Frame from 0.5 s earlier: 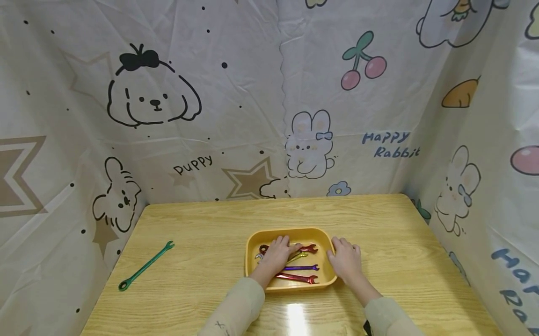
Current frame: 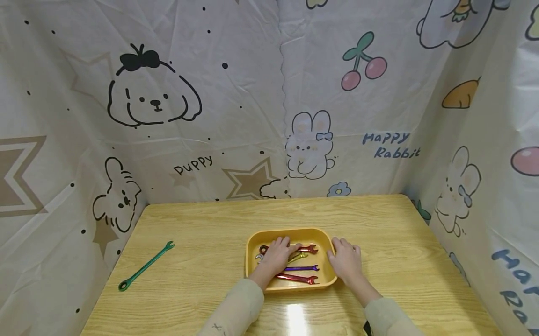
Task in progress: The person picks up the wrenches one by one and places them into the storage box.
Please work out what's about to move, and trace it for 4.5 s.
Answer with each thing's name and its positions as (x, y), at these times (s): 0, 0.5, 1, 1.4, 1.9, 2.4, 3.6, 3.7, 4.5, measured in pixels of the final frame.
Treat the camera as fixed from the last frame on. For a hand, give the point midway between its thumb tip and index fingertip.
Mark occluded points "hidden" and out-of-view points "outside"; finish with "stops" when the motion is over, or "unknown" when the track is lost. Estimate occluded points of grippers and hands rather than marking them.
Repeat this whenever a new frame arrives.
left hand: (295, 245) (297, 247) (293, 245) (284, 240) (275, 237) (260, 233) (218, 234) (216, 234) (196, 239)

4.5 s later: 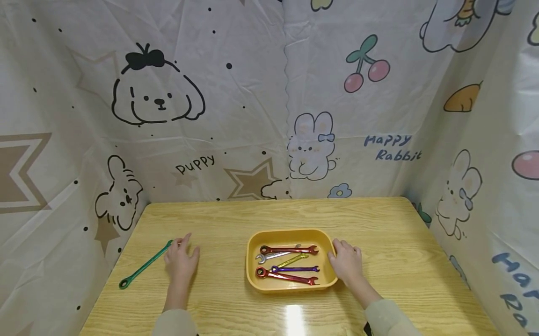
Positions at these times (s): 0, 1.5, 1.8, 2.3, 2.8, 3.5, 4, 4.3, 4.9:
left hand: (197, 238) (169, 251) (166, 251) stops

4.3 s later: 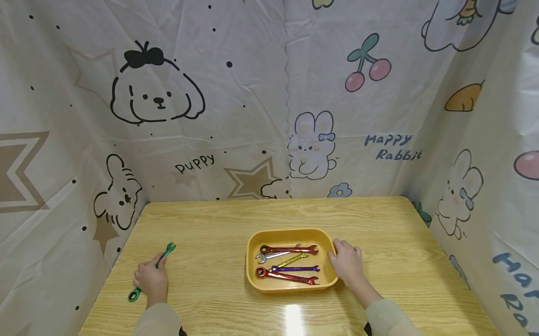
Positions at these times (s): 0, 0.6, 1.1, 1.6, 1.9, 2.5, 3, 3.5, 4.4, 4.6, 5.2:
green wrench: (152, 272) (153, 272) (155, 273) (157, 272) (162, 269) (173, 262) (183, 254) (192, 250) (212, 247) (216, 246) (232, 246)
left hand: (166, 254) (166, 255) (167, 254) (170, 252) (174, 250) (186, 244) (196, 239) (208, 235) (228, 233) (232, 232) (248, 234)

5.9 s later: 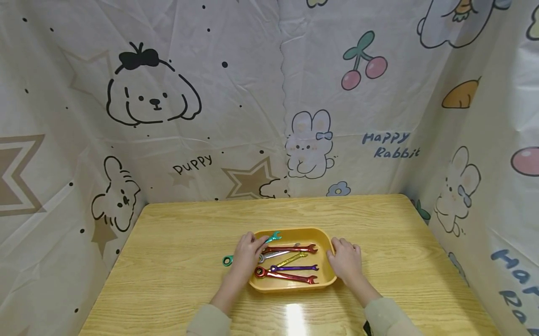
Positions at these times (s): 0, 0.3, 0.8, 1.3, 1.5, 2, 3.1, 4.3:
green wrench: (252, 248) (261, 250) (271, 253) (280, 255) (282, 256) (283, 258) (285, 260) hidden
left hand: (269, 240) (277, 242) (288, 246) (296, 250) (298, 252) (299, 254) (301, 258) unknown

